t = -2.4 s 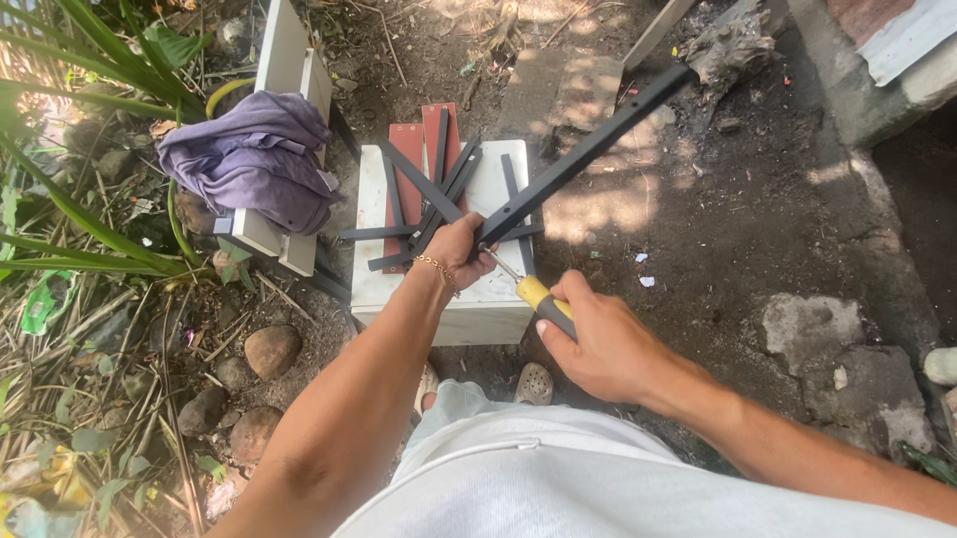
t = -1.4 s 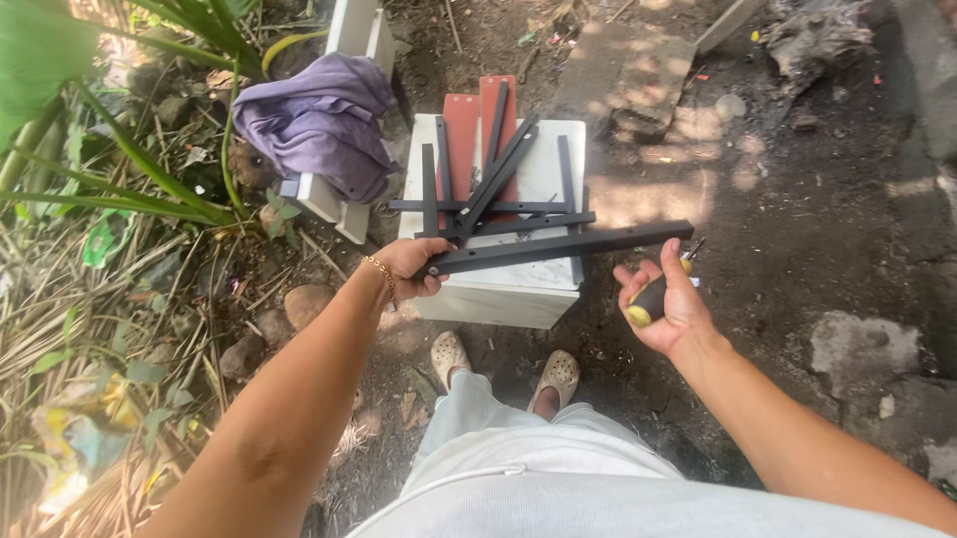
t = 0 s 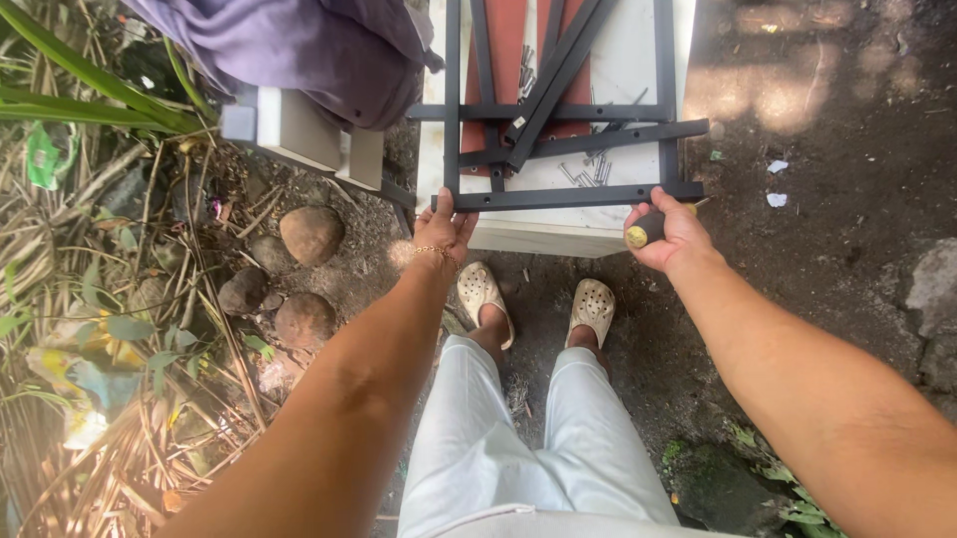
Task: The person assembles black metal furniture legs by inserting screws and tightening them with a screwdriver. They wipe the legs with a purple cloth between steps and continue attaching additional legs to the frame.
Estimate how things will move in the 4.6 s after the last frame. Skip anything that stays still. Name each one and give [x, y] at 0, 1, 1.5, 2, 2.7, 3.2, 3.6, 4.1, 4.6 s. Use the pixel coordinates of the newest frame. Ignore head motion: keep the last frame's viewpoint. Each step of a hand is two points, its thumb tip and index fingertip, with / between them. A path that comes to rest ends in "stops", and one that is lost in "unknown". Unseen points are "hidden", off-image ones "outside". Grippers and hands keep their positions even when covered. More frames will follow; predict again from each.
yellow and black screwdriver: [658, 223] [646, 143] [669, 168] [685, 166] [743, 98] [735, 123] [746, 93] [666, 151] [628, 128]
black metal leg: [561, 82] [561, 82] [585, 86] [642, 75] [679, 120] [703, 113] [689, 116] [666, 93] [587, 65]
left hand: [443, 191]/[442, 202] [523, 178]/[499, 163] [555, 149]/[548, 155] [630, 60]/[637, 84] [572, 257]/[573, 226] [551, 232]/[542, 212] [572, 254]/[568, 232] [604, 215]/[597, 189] [563, 173]/[570, 177]
right hand: [657, 189]/[655, 195] [626, 167]/[634, 160] [646, 194]/[650, 188] [664, 184]/[662, 176] [706, 104]/[693, 89] [699, 134]/[679, 98] [710, 94]/[691, 82] [628, 168]/[629, 158] [608, 132]/[610, 135]

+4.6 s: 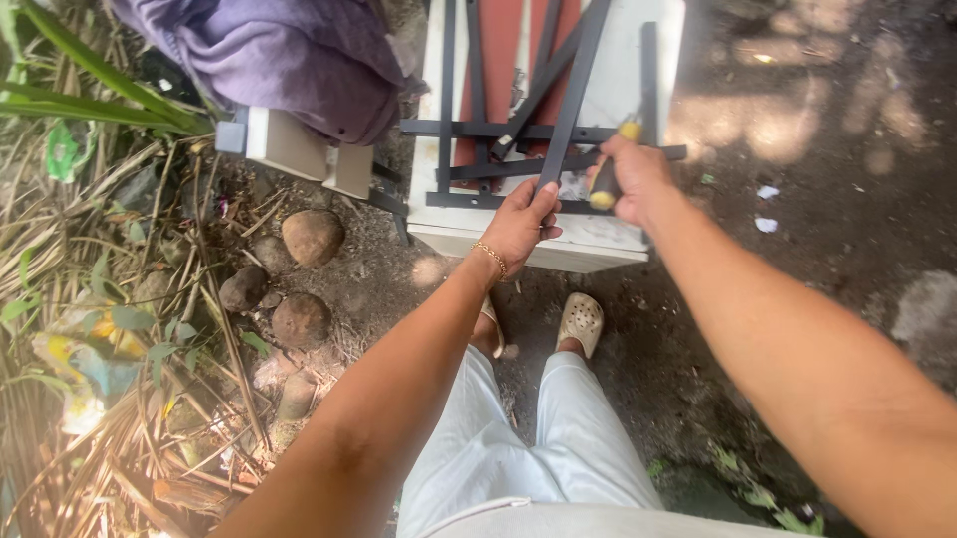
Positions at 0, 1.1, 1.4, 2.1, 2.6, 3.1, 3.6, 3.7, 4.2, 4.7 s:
yellow and black screwdriver: [624, 142] [588, 84] [547, 142] [386, 3] outside outside [779, 33] [788, 26] outside outside
purple cloth: [277, 60] [277, 60] [277, 60] [267, 14] outside [694, 50] [701, 66] [692, 74] [709, 25] [718, 2]
black metal leg: [576, 82] [517, 63] [515, 60] [502, 84] [558, 77] outside outside [685, 3] outside outside
left hand: [556, 186]/[563, 189] [507, 157]/[513, 172] [507, 163]/[515, 174] [501, 205]/[504, 212] [533, 123]/[543, 156] [633, 68]/[623, 138] [639, 125]/[632, 110] [628, 152]/[635, 121] [683, 73]/[687, 132] [663, 32]/[651, 86]
right hand: [603, 145]/[606, 148] [569, 111]/[579, 99] [529, 169]/[559, 151] [253, 41]/[313, 22] outside [685, 37]/outside [674, 61]/[703, 25] [674, 55]/[704, 23] outside [700, 4]/outside

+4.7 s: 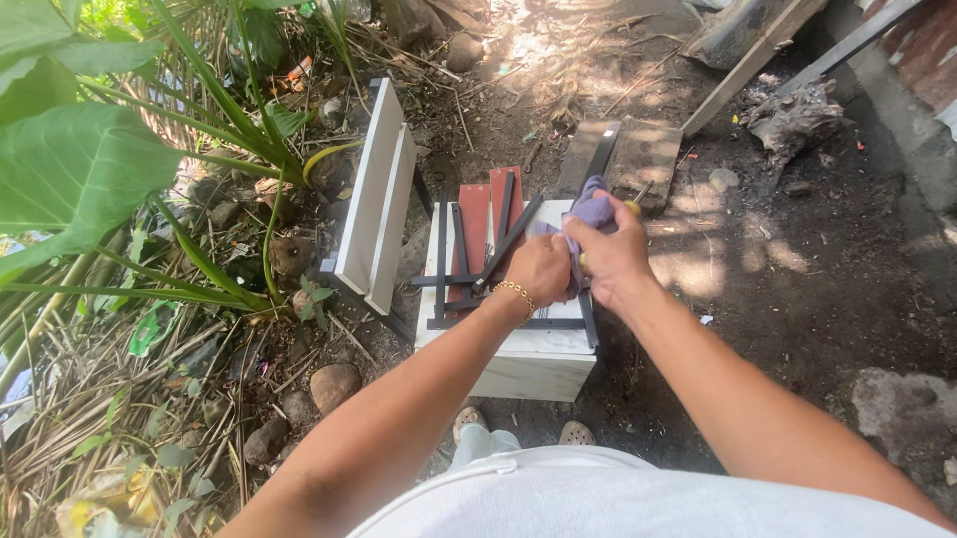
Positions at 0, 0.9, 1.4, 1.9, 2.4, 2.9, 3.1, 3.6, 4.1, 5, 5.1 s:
yellow and black screwdriver: [630, 209] [679, 231] [664, 254] [608, 206] [652, 223] [606, 200] [623, 175] [690, 125] [681, 202] [506, 152] [436, 128]
purple cloth: [585, 221] [654, 220] [624, 243] [581, 234] [601, 249] [575, 232] [584, 193] [627, 173] [634, 205] [522, 212] [447, 197]
black metal leg: [586, 191] [588, 294] [557, 274] [550, 163] [493, 178] [566, 227] [570, 297] [598, 264] [550, 272] [503, 384] [491, 388]
left hand: [556, 236]/[561, 263] [570, 316]/[564, 335] [555, 289]/[544, 310] [558, 186]/[564, 196] [483, 149]/[506, 169] [552, 221]/[586, 238] [579, 238]/[585, 288] [580, 331]/[550, 340] [530, 334]/[505, 335] [519, 365]/[519, 400] [511, 375]/[505, 403]
right hand: [568, 223]/[590, 196] [673, 199]/[696, 188] [645, 218]/[646, 215] [566, 248]/[571, 198] [612, 238]/[606, 207] [559, 237]/[563, 199] [571, 214]/[587, 171] [629, 171]/[652, 129] [657, 158]/[641, 159] [494, 213]/[480, 168] [433, 203]/[411, 151]

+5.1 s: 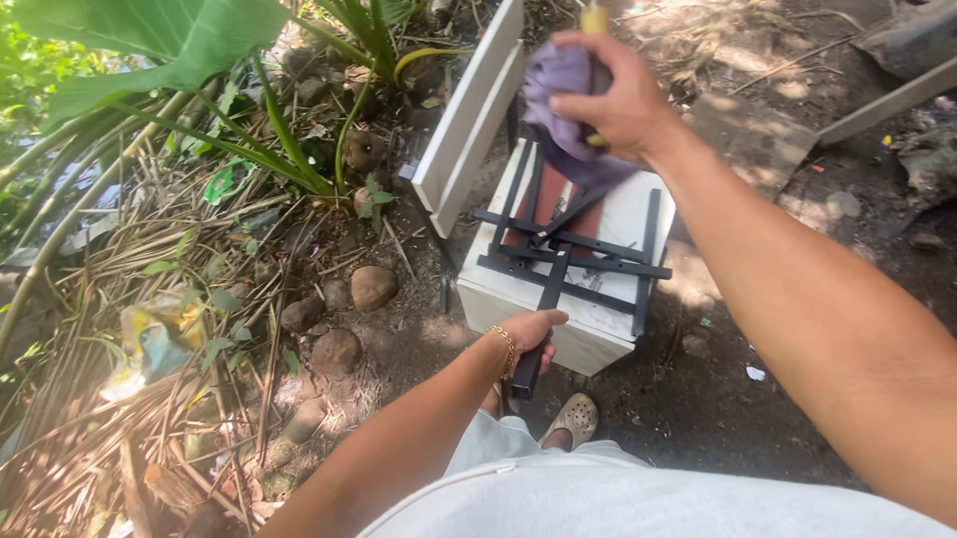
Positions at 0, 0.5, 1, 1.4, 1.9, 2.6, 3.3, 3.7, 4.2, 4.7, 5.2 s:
yellow and black screwdriver: [594, 25] [438, 93] [665, 140] [715, 272] [802, 293] [802, 273] [863, 289] [821, 288] [784, 283] [736, 299] [740, 301]
purple cloth: [568, 112] [435, 147] [475, 142] stops
black metal frame bar with attached leg: [556, 284] [556, 284] [556, 284] [556, 284] [596, 279] [619, 278] [651, 294] [686, 280] [688, 240] [685, 229] [679, 231]
black metal leg: [541, 318] [514, 295] [543, 277] [605, 275] [739, 265] [738, 260] [778, 224] [732, 232] [698, 267] [556, 304] [645, 317]
left hand: [565, 312]/[551, 336] [518, 274]/[524, 304] [556, 278]/[550, 299] [619, 281]/[602, 296] [596, 302]/[606, 290] [623, 315]/[623, 299] [631, 329]/[638, 312] [655, 312]/[658, 289] [680, 260]/[670, 237] [693, 276]/[690, 237] [685, 303]/[704, 259]
right hand: [559, 110]/[557, 46] [444, 187]/[454, 130] [637, 221]/[626, 210] [620, 338]/[626, 336] [740, 312]/[732, 314] [739, 302]/[732, 304] [789, 278]/[775, 270] [738, 265]/[734, 266] [712, 253]/[691, 271] [675, 275]/[649, 297] [669, 278]/[655, 288]

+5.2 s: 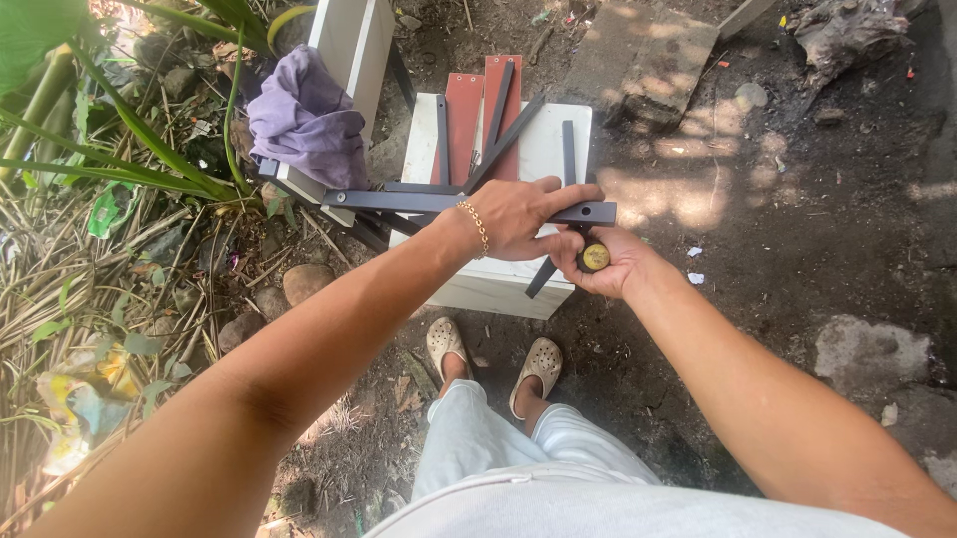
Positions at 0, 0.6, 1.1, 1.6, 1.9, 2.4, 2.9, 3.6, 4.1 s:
yellow and black screwdriver: [594, 256] [629, 254] [599, 250] [545, 248] [531, 261] stops
black metal frame bar with attached leg: [470, 205] [484, 206] [427, 233] [380, 202] [403, 191] [410, 194] [413, 203] [413, 214] [431, 214]
black metal leg: [549, 267] [585, 259] [531, 234] [475, 208] [470, 208] hidden hidden [481, 228] [520, 244]
left hand: [575, 249]/[588, 193] [593, 247]/[592, 210] [550, 246]/[533, 224] [485, 184]/[467, 170] [492, 178]/[472, 164] [496, 178]/[477, 160] [494, 184]/[475, 168] [507, 193]/[492, 176] [542, 223]/[528, 199]
right hand: [571, 215]/[561, 229] [593, 216]/[588, 229] [590, 268]/[584, 243] [543, 270]/[567, 251] [538, 263]/[544, 246] [531, 252]/[532, 245] [530, 262]/[540, 249] [558, 245]/[567, 244] [525, 232]/[540, 210]

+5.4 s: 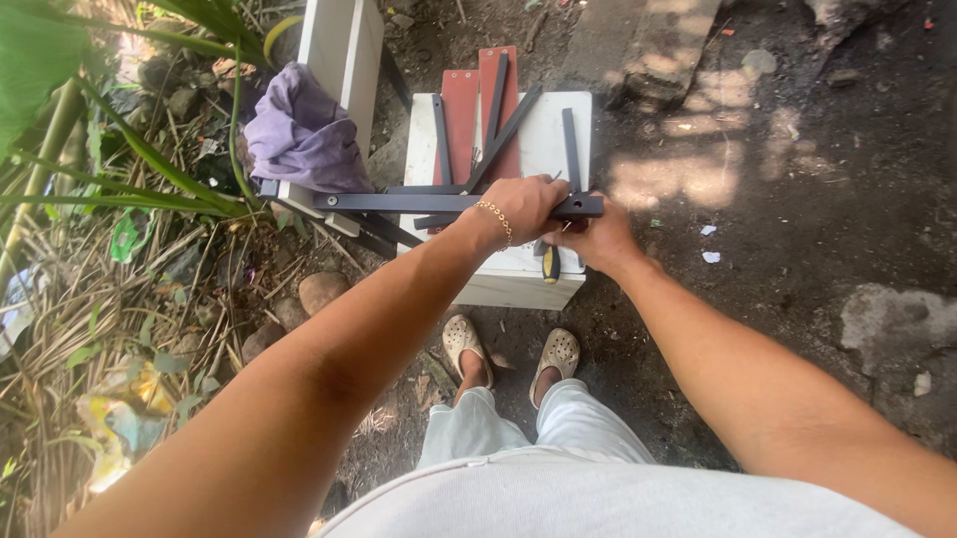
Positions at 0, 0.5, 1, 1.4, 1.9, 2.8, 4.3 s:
yellow and black screwdriver: [550, 257] [550, 257] [550, 257] [550, 257] [539, 250] [602, 161] [596, 159]
black metal frame bar with attached leg: [458, 203] [450, 204] [448, 200] [453, 181] [469, 175] [456, 183] [467, 196]
black metal leg: [543, 244] [540, 238] [539, 239] [540, 215] [521, 222] [576, 217] [590, 224]
small silver screw: [565, 226] [595, 187] hidden hidden hidden hidden hidden
left hand: [558, 226]/[552, 200] [556, 218]/[550, 201] [550, 217]/[545, 200] [552, 181]/[542, 165] [550, 182]/[548, 159] [569, 221]/[571, 172] [577, 220]/[572, 201]
right hand: [553, 239]/[570, 215] [610, 184]/[605, 175] [637, 236]/[629, 238] [580, 273]/[578, 274] [531, 272]/[568, 261] [557, 226]/[570, 203] [570, 227]/[577, 214]

